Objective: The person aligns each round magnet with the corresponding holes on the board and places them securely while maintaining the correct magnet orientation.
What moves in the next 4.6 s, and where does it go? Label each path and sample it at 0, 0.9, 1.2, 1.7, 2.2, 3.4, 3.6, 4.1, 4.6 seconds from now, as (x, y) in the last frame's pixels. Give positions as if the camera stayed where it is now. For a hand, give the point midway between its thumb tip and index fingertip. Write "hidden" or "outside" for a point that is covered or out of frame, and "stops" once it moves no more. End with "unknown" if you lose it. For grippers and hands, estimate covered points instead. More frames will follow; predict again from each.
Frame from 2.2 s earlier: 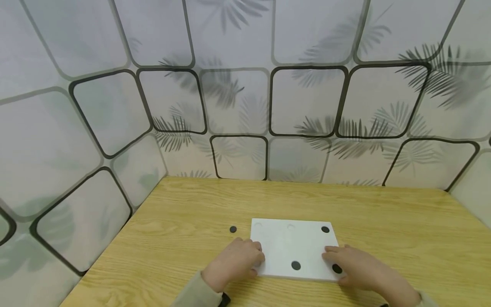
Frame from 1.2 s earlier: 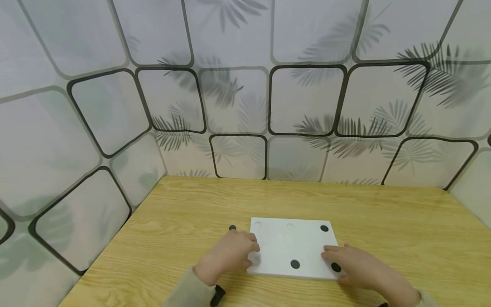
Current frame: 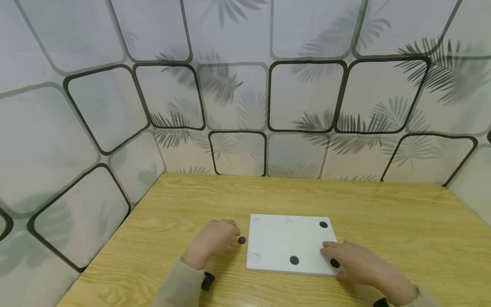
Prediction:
left hand: (236, 243) (231, 246) (231, 247) (229, 248) (229, 248) (226, 247) stops

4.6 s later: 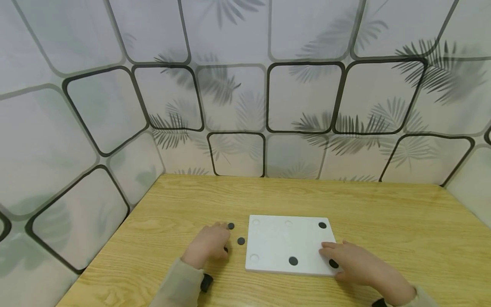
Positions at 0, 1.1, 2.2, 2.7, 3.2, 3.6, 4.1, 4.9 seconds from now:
round black magnet: (226, 249) (232, 246) (257, 234) (273, 230) (284, 227) (290, 225) stops
left hand: (224, 251) (228, 249) (253, 238) (269, 234) (280, 230) (285, 227) (290, 225) (290, 223)

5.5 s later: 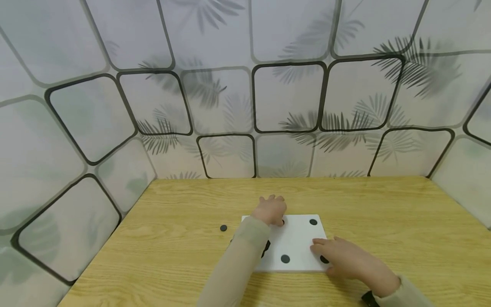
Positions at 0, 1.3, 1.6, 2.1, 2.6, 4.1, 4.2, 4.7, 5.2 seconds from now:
left hand: (280, 221) (278, 217) (268, 218) (253, 222) (238, 227) (223, 228) stops

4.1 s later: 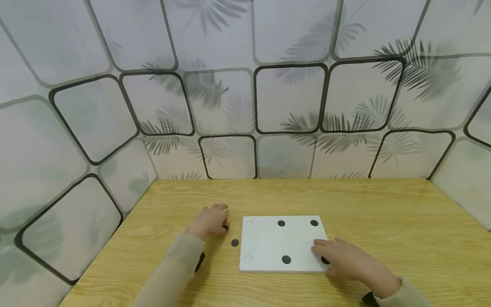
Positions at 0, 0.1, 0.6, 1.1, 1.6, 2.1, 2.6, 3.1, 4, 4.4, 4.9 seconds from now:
round black magnet: (226, 228) (226, 228) (226, 227) (226, 226) (226, 226) (229, 226) (232, 225) (235, 223) (243, 222) (245, 223) (248, 222)
left hand: (224, 228) (224, 228) (224, 228) (223, 228) (223, 228) (226, 228) (230, 227) (233, 227) (239, 225) (242, 224) (245, 225)

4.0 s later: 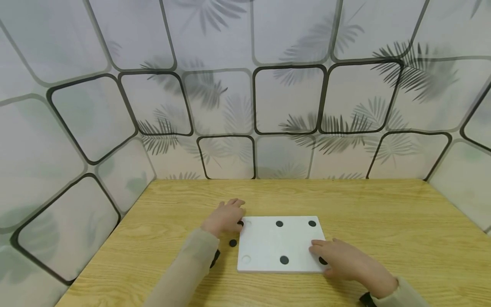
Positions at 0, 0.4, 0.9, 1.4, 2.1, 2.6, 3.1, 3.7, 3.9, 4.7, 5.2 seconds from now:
left hand: (237, 225) (241, 225) (244, 225) (246, 225) (246, 225) (246, 223) (246, 227) (235, 234) (232, 236) (231, 243) (232, 245)

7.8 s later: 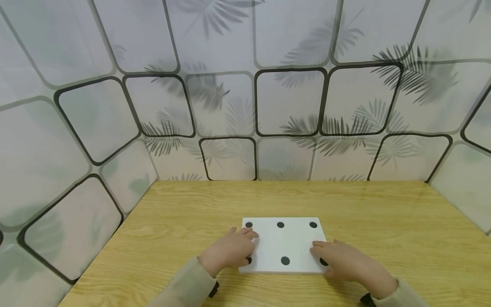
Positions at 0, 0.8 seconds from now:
left hand: (245, 261) (262, 238)

